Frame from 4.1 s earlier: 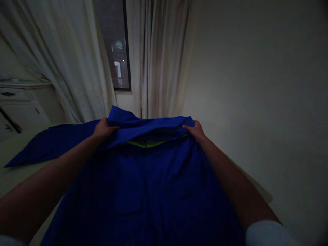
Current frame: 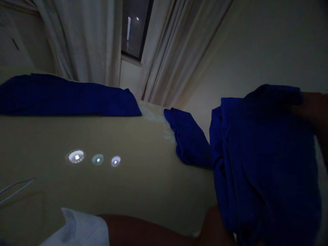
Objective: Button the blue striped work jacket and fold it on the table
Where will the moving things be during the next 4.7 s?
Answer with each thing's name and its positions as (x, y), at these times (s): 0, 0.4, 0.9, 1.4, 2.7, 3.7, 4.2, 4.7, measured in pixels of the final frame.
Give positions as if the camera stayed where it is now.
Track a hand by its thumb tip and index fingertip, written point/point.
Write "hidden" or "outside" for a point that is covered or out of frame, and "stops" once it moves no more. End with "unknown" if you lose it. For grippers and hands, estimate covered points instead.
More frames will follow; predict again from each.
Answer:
blue work jacket with green stripes: (266, 167) (218, 128) (207, 148) stops
blue work jacket with green stripes: (67, 98) (67, 98) (70, 97) (117, 144) (117, 204) (136, 172) (138, 169) (137, 164)
left hand: outside/(244, 204) (220, 173)/(212, 161) (120, 116)/(118, 112) (140, 145)/(142, 142) (93, 133)/(89, 133) (143, 133)/(146, 133) (128, 112)/(128, 113) unknown

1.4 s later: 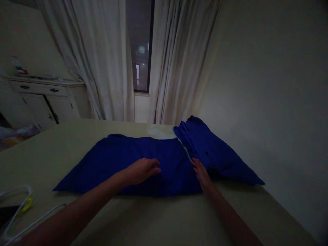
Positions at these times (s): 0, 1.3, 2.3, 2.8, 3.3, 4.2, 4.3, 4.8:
blue work jacket with green stripes: (133, 164) (138, 227) (151, 191) (154, 190) (153, 185) (151, 178) stops
left hand: (153, 165)/(155, 162) (116, 159)/(113, 160) (156, 154)/(159, 153) (141, 137)/(141, 138) unknown
right hand: (195, 160)/(190, 158) (183, 177)/(185, 165) (158, 197)/(157, 195) unknown

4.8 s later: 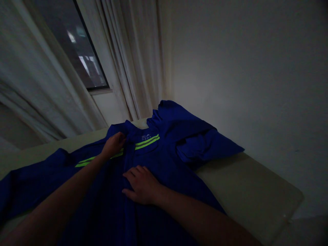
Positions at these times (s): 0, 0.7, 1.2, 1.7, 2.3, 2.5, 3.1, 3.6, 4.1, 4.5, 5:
blue work jacket with green stripes: (124, 195) (125, 197) (124, 196) (122, 196) (123, 199) (123, 200) (122, 199) (123, 199) (131, 200) (134, 201) (136, 208)
left hand: (124, 138)/(124, 136) (124, 142)/(125, 143) (124, 141)/(125, 141) (126, 141)/(124, 141) (123, 144)/(126, 143) (124, 141)/(125, 140) (122, 143)/(125, 143) (124, 146)/(124, 147) (121, 148)/(125, 145) (118, 151)/(127, 144) (118, 151)/(125, 144)
right hand: (120, 193)/(123, 175) (121, 192)/(123, 176) (121, 192)/(124, 176) (121, 192)/(123, 177) (121, 192)/(123, 177) (121, 192)/(123, 176) (121, 192)/(123, 176) (121, 192)/(123, 177) (120, 192)/(121, 182) (124, 148)/(127, 144) (122, 144)/(125, 144)

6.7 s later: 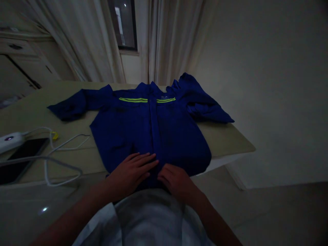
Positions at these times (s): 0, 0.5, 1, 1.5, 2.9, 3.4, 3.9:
left hand: (147, 175)/(159, 166) (149, 187)/(158, 170) (147, 181)/(155, 176) (147, 183)/(154, 176) (147, 191)/(153, 186) (146, 196)/(151, 194) (147, 195)/(151, 193)
right hand: (156, 179)/(158, 180) (159, 181)/(159, 184) (156, 181)/(158, 184) (161, 182)/(161, 184) (155, 182)/(156, 185) (154, 180)/(154, 184) (152, 186)/(154, 187)

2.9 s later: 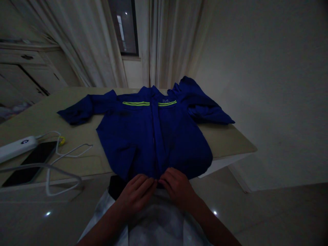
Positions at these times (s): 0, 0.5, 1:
left hand: (152, 188)/(158, 184) (151, 194)/(156, 192) (152, 193)/(156, 191)

